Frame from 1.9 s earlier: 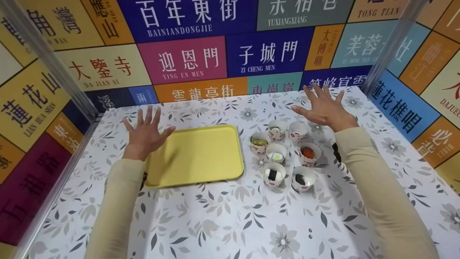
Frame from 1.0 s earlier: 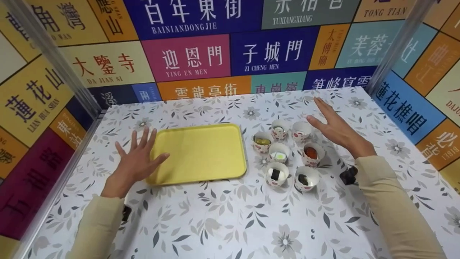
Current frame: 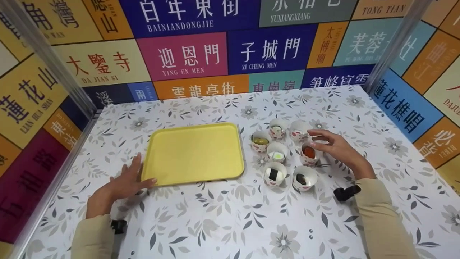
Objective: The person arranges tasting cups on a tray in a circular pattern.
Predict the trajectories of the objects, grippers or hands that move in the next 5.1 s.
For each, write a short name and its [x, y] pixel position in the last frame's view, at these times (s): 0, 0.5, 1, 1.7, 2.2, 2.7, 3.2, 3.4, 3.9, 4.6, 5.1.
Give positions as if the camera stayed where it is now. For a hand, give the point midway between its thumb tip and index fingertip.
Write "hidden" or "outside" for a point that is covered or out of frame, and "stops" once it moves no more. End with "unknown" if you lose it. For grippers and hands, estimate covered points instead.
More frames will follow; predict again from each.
paper cup with orange-red roe sushi: [310, 154] [310, 154] [311, 154] [310, 153] [312, 147] [310, 144] [307, 141] [304, 140] [295, 135] [280, 136] [267, 134]
right hand: [313, 134] [312, 142] [311, 146] [311, 147] [312, 142] [311, 138] [307, 134] [304, 134] [295, 130] [280, 131] [269, 128]

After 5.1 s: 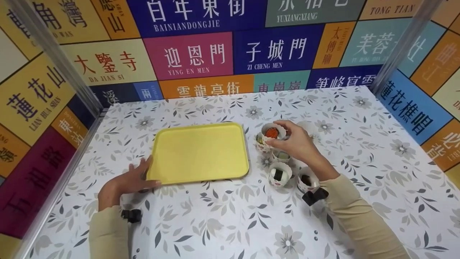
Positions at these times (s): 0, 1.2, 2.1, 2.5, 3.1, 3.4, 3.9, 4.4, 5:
paper cup with orange-red roe sushi: [272, 134] [242, 131] [219, 130] [213, 126] [205, 127] [203, 126] [201, 127] [199, 127] [196, 128]
right hand: [274, 128] [243, 126] [221, 125] [216, 121] [208, 123] [207, 122] [204, 123] [203, 123] [205, 120]

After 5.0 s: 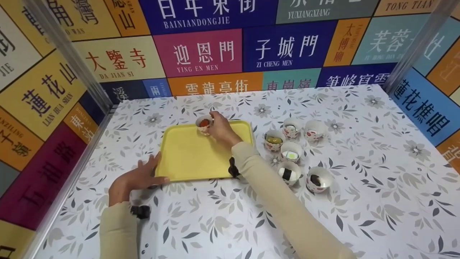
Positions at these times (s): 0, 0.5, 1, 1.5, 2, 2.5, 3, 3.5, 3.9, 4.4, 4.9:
right hand: [213, 118] [215, 119] [215, 116] [223, 121] [238, 130] [264, 133] [289, 145] [310, 155] [319, 165] [319, 170] [320, 173]

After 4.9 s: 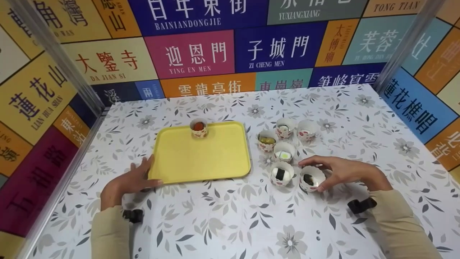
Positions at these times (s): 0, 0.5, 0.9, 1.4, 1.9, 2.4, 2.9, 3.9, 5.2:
paper cup with dark seaweed piece: [311, 179] [311, 179] [312, 177] [310, 173] [306, 172] [302, 174] [294, 169] [269, 143] [232, 147]
right hand: [312, 172] [314, 175] [313, 173] [312, 169] [307, 167] [302, 169] [294, 164] [271, 139] [235, 143]

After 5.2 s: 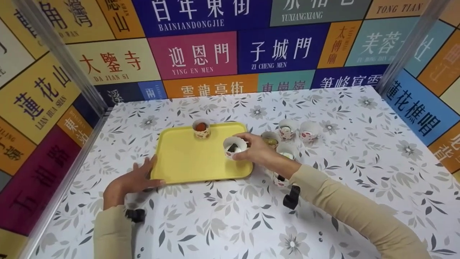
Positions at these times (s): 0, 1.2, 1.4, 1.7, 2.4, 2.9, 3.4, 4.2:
paper cup with dark seaweed piece: [235, 147] [218, 130] [218, 130] [217, 131] stops
right hand: [237, 144] [222, 125] [222, 125] [221, 126] [220, 132] [220, 131] [223, 126] [229, 128]

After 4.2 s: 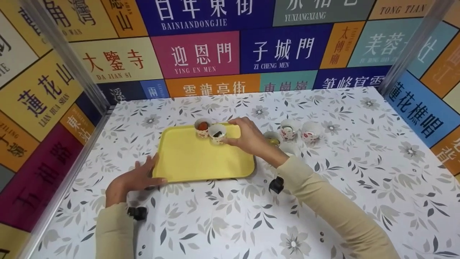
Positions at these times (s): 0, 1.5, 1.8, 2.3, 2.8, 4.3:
right hand: [231, 127] [283, 153] [288, 159] [288, 165] [284, 170] [281, 174]

